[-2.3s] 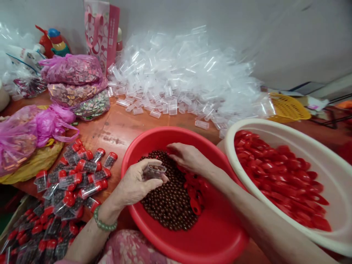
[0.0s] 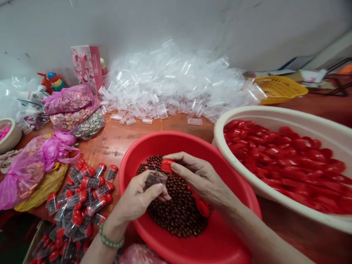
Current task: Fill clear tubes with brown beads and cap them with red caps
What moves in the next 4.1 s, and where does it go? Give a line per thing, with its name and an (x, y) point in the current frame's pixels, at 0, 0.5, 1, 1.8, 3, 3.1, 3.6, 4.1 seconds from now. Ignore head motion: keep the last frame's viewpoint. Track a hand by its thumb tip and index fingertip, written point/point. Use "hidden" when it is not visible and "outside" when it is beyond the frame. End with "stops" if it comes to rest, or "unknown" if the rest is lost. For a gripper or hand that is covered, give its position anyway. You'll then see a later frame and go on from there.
clear plastic tube: (156, 180) (160, 189) (153, 184) (154, 183) (155, 190) (154, 189) (152, 191) (149, 199)
red cap: (168, 166) (176, 161) (173, 163) (171, 172) (155, 181) (154, 180) (152, 182) (149, 184)
left hand: (168, 188)/(167, 188) (167, 193)/(168, 188) (160, 191)/(164, 187) (168, 191)/(167, 183) (165, 194)/(163, 196) (166, 193)/(163, 195) (167, 194)/(171, 192) (144, 178)/(163, 185)
right hand: (170, 165)/(163, 161) (180, 161)/(172, 154) (175, 165)/(168, 157) (171, 174)/(166, 164) (153, 205)/(150, 177) (153, 199)/(148, 174) (155, 198)/(145, 175) (150, 204)/(143, 178)

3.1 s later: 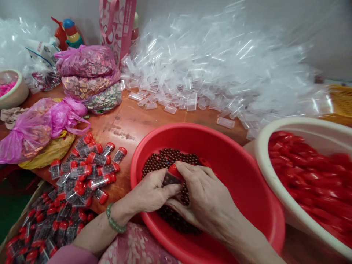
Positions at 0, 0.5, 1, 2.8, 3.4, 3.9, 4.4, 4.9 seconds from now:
clear plastic tube: (172, 180) (170, 183) (166, 190) hidden hidden hidden hidden hidden
red cap: (176, 172) (173, 174) (168, 175) hidden hidden hidden hidden hidden
bunch of clear plastic tubes: hidden hidden hidden (169, 104) (201, 116) (170, 160) (170, 166) (178, 161)
clear plastic tube: hidden hidden hidden hidden hidden hidden (201, 157) (207, 163)
left hand: (187, 188)/(180, 189) (195, 192)/(193, 188) (166, 167)/(183, 179) (170, 111)/(168, 95) (182, 121)/(198, 106) (166, 156)/(171, 151) (204, 167)/(213, 144) (221, 168)/(212, 143)
right hand: (167, 190)/(171, 164) (170, 189)/(168, 165) (163, 194)/(164, 167) (166, 102)/(166, 99) (196, 128)/(193, 101) (188, 146)/(175, 139) (215, 165)/(195, 158) (205, 176)/(198, 170)

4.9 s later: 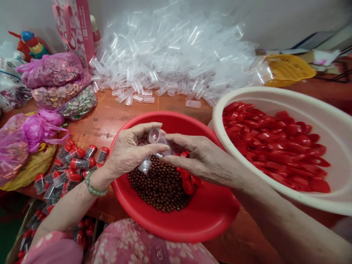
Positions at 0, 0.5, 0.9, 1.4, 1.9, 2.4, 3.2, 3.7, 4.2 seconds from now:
bunch of clear plastic tubes: (150, 150) (146, 149) (147, 144) stops
clear plastic tube: hidden hidden hidden hidden hidden hidden (165, 184) (154, 167) (157, 179)
clear plastic tube: (162, 147) (150, 181) (159, 158) (159, 168) (158, 180) (156, 193) (194, 178) (182, 172) (177, 172)
left hand: (169, 149)/(164, 129) (141, 152)/(144, 133) (137, 169)/(141, 164) (141, 169)/(138, 168) (139, 166)/(141, 169) (146, 176)/(145, 175) (170, 202)/(176, 186) (165, 188)/(163, 164) (157, 190)/(165, 181)
right hand: (161, 159)/(159, 155) (151, 186)/(147, 182) (161, 163)/(155, 159) (163, 164)/(163, 168) (162, 196)/(152, 201) (160, 203)/(148, 193) (194, 192)/(183, 174) (180, 184)/(172, 167) (177, 184)/(169, 167)

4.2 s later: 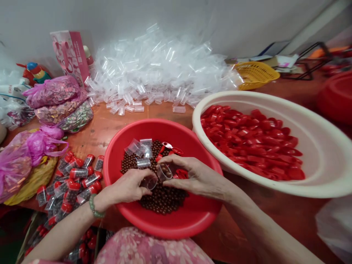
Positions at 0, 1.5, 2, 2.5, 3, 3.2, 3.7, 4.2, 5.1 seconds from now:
clear plastic tube: (150, 181) (151, 163) (150, 166) (139, 161) (134, 161) (137, 159) (147, 163) (148, 165) (140, 167)
clear plastic tube: (164, 172) (152, 190) stops
red cap: hidden hidden (171, 153) (152, 160) (144, 168) (147, 168) (163, 153) (152, 151) (144, 157)
left hand: (151, 191)/(157, 182) (155, 171)/(159, 164) (157, 172)/(159, 168) (154, 164)/(150, 159) (144, 166)/(148, 164) (147, 166)/(149, 162) (155, 172)/(159, 166) (157, 174)/(161, 169) (149, 171)/(150, 171)
right hand: (164, 182)/(157, 168) (178, 179)/(172, 178) (166, 161)/(165, 150) (158, 165)/(151, 159) (163, 174)/(139, 173) (165, 170)/(143, 166) (163, 158)/(161, 150) (159, 158)/(151, 145) (147, 162)/(143, 154)

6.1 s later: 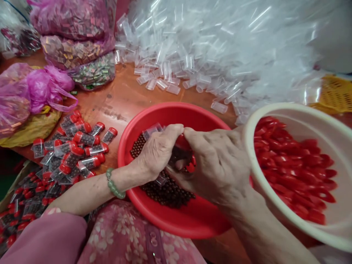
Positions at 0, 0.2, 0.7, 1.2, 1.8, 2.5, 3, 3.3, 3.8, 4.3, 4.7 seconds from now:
clear plastic tube: (179, 154) (135, 147) hidden hidden hidden hidden hidden hidden hidden hidden hidden
clear plastic tube: (161, 180) (161, 180) (154, 176) (160, 162) (166, 184) (161, 159) (168, 162) (163, 155) (156, 151) (157, 157) (161, 160)
red cap: (183, 138) (142, 144) hidden hidden hidden hidden hidden hidden hidden hidden hidden
red cap: hidden hidden hidden hidden hidden hidden (188, 148) (203, 145) (188, 159) (179, 167) (199, 159)
left hand: (177, 125)/(186, 147) (142, 133)/(138, 155) (133, 160)/(135, 149) (148, 156)/(149, 157) (159, 207)/(163, 177) (168, 168)/(173, 163) (177, 170)/(179, 164) (180, 166)/(175, 158) (177, 158)/(167, 155) (177, 168)/(170, 164) (162, 150)/(179, 154)
right hand: (167, 159)/(173, 133) (164, 170)/(161, 149) (155, 183)/(147, 170) (155, 168)/(155, 165) (155, 174)/(159, 177) (174, 154)/(167, 150) (188, 150)/(188, 143) (208, 149)/(205, 136) (196, 167)/(198, 153) (182, 174)/(166, 157) (200, 159)/(205, 153)

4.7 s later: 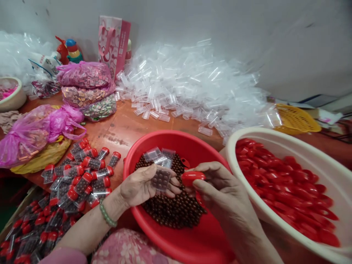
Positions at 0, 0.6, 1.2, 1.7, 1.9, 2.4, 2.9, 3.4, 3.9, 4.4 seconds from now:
clear plastic tube: (162, 179) (168, 181) (168, 176) (163, 172) (161, 172) (160, 175) (159, 198) hidden hidden hidden
red cap: (193, 178) (197, 167) (177, 168) (170, 166) (164, 164) (163, 168) (160, 184) hidden hidden hidden
left hand: (161, 171)/(176, 175) (175, 186)/(181, 179) (179, 182)/(190, 172) (171, 175)/(176, 175) (169, 173)/(175, 172) (170, 173)/(179, 176) (159, 171)/(159, 186) (98, 165)/(89, 158) (139, 168)/(140, 163) (136, 167)/(144, 165)
right hand: (193, 178)/(197, 173) (199, 167)/(202, 162) (179, 172)/(184, 164) (172, 174)/(173, 164) (155, 183)/(163, 158) (159, 180)/(162, 166) (159, 198)/(151, 182) (160, 160)/(161, 154) (151, 160)/(150, 161) (144, 181)/(142, 185)

